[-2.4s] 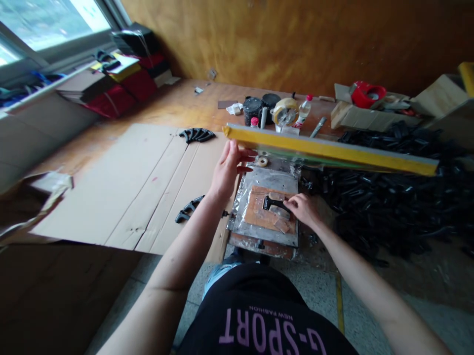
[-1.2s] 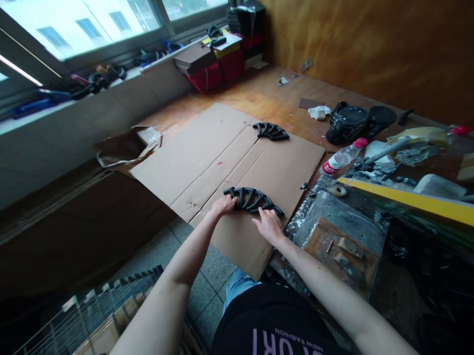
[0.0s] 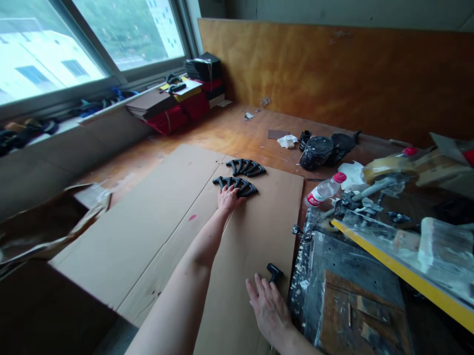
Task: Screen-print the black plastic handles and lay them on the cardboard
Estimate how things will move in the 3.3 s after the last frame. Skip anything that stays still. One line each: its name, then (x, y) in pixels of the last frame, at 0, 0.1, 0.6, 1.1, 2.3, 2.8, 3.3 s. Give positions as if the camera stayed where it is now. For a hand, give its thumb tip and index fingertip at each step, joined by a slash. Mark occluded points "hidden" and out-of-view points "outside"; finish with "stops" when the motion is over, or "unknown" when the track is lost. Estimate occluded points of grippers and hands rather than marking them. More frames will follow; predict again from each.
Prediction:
screen-printing frame with yellow edge: (415, 254) (415, 254) (415, 254) (415, 254) outside (370, 327) hidden
small wooden squeegee: (444, 247) (444, 247) (444, 247) (444, 247) (444, 247) (444, 247) outside
left hand: (245, 199)/(240, 190) (246, 196)/(241, 187) (243, 215)/(235, 201) unknown
right hand: (259, 299)/(248, 282) (257, 299)/(247, 282) (272, 305)/(269, 298) outside outside/(350, 332) (416, 305)/(428, 283) outside

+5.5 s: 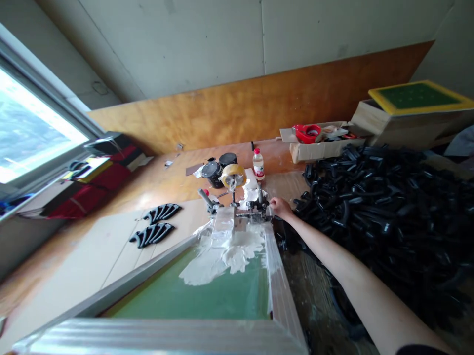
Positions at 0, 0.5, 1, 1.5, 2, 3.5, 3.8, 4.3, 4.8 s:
white wiping cloth: (252, 187) (252, 186) (245, 225) (233, 304) (234, 319) (286, 219) (252, 196) stops
black plastic handle: hidden hidden (235, 307) (237, 318) (239, 327) (243, 316) (250, 313) (266, 306) (282, 299)
right hand: (273, 205)/(270, 206) (256, 192)/(255, 192) (280, 251)/(278, 246) (249, 325)/(235, 310) (253, 335)/(236, 324) (289, 213)/(290, 210) (273, 216)/(274, 211) (293, 256)/(290, 252) (316, 259)/(321, 251)

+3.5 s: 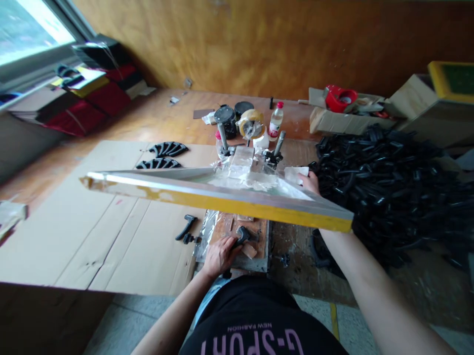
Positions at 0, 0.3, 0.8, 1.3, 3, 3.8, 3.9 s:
screen-printing frame with yellow edge: (233, 189) (233, 189) (233, 189) (233, 189) (221, 238) (234, 227) (233, 225)
small wooden squeegee: (241, 163) (241, 163) (241, 163) (241, 163) (241, 163) (248, 203) (243, 207)
white wiping cloth: (295, 176) (266, 151) stops
black plastic handle: (240, 238) (247, 236) (261, 234) (276, 231) hidden hidden hidden
left hand: (239, 247)/(238, 242) (235, 251)/(233, 253) (235, 248)/(232, 249) (277, 237)/(277, 227) (180, 218)/(197, 215) (204, 229)/(207, 218) (204, 229)/(207, 218)
right hand: (299, 172)/(299, 170) (279, 174)/(281, 170) (288, 209)/(286, 206) (314, 209)/(320, 206) unknown

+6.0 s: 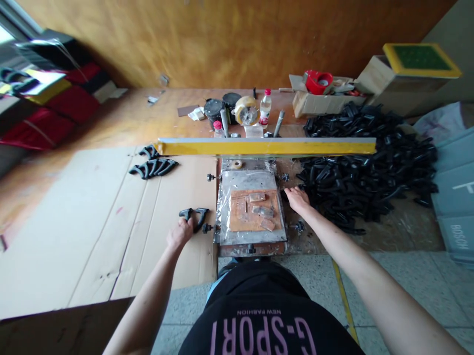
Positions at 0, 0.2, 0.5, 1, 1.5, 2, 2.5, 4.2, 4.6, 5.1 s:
screen-printing frame with yellow edge: (263, 147) (263, 147) (263, 147) (255, 204) (252, 204) (252, 206) (268, 153) (257, 203) (253, 204) (252, 205)
small wooden squeegee: (253, 132) (253, 132) (253, 132) (253, 132) (255, 208) (255, 202) (250, 134) (250, 134) (250, 189) (255, 217)
black plastic handle: hidden hidden (254, 206) hidden hidden hidden (177, 229) stops
right hand: (292, 195)/(286, 192) (293, 192)/(287, 182) (258, 203)/(255, 201) unknown

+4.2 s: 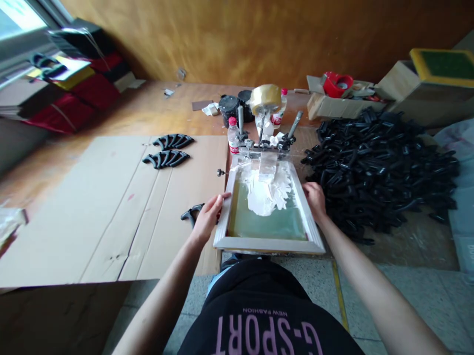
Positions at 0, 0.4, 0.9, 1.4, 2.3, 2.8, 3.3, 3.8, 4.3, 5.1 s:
screen-printing frame with yellow edge: (267, 201) (262, 203) (262, 203) (273, 189) (282, 145) (282, 145) (268, 200) (261, 203) (262, 203) (289, 148)
small wooden squeegee: (268, 165) (265, 187) (266, 216) (270, 129) (270, 129) (270, 129) (270, 129) (264, 206) (265, 210) (268, 136)
black plastic handle: hidden hidden hidden hidden (297, 201) (265, 206) hidden hidden hidden (262, 200)
left hand: (223, 197)/(230, 195) (233, 208)/(230, 201) (234, 208)/(230, 202) (210, 175)/(227, 178) (186, 222)/(190, 229) (206, 181)/(210, 189) (223, 194)/(229, 190) (232, 209)/(228, 199) (233, 208)/(228, 199) (245, 197)/(252, 201)
right hand: (297, 189)/(292, 183) (265, 191)/(263, 191) (269, 213)/(261, 213) (303, 153)/(302, 152) (304, 200)/(297, 196) (267, 206)/(270, 204) (296, 182)/(297, 181) (271, 206)/(265, 207) (265, 211)/(258, 207) (267, 204)/(270, 204)

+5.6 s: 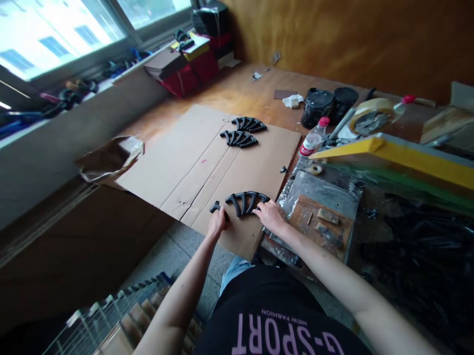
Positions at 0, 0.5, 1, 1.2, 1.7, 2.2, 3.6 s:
screen-printing frame with yellow edge: (400, 163) (400, 163) (400, 163) (400, 163) (400, 163) (400, 163) (325, 222)
black plastic handle: (261, 201) (255, 193) (255, 195) (244, 166) (241, 159) stops
black plastic handle: (252, 201) (248, 192) (248, 191) (237, 164) (234, 157) stops
black plastic handle: (244, 202) (240, 189) (241, 187) (231, 161) (228, 155) stops
black plastic handle: (235, 204) (233, 188) (233, 184) (224, 159) (221, 154) stops
black plastic handle: (218, 209) (225, 189) (224, 185) (215, 159) (215, 154) stops
left hand: (225, 206)/(231, 217) (230, 189)/(227, 195) (245, 202)/(243, 191) (235, 175)/(233, 166) (235, 173)/(226, 162) (244, 199)/(234, 193) (297, 202)/(297, 199)
right hand: (253, 212)/(258, 210) (247, 206)/(249, 201) (250, 213)/(251, 211) (250, 214)/(252, 213) (255, 213)/(257, 214) (386, 268)/(378, 254) (382, 231)/(373, 219)

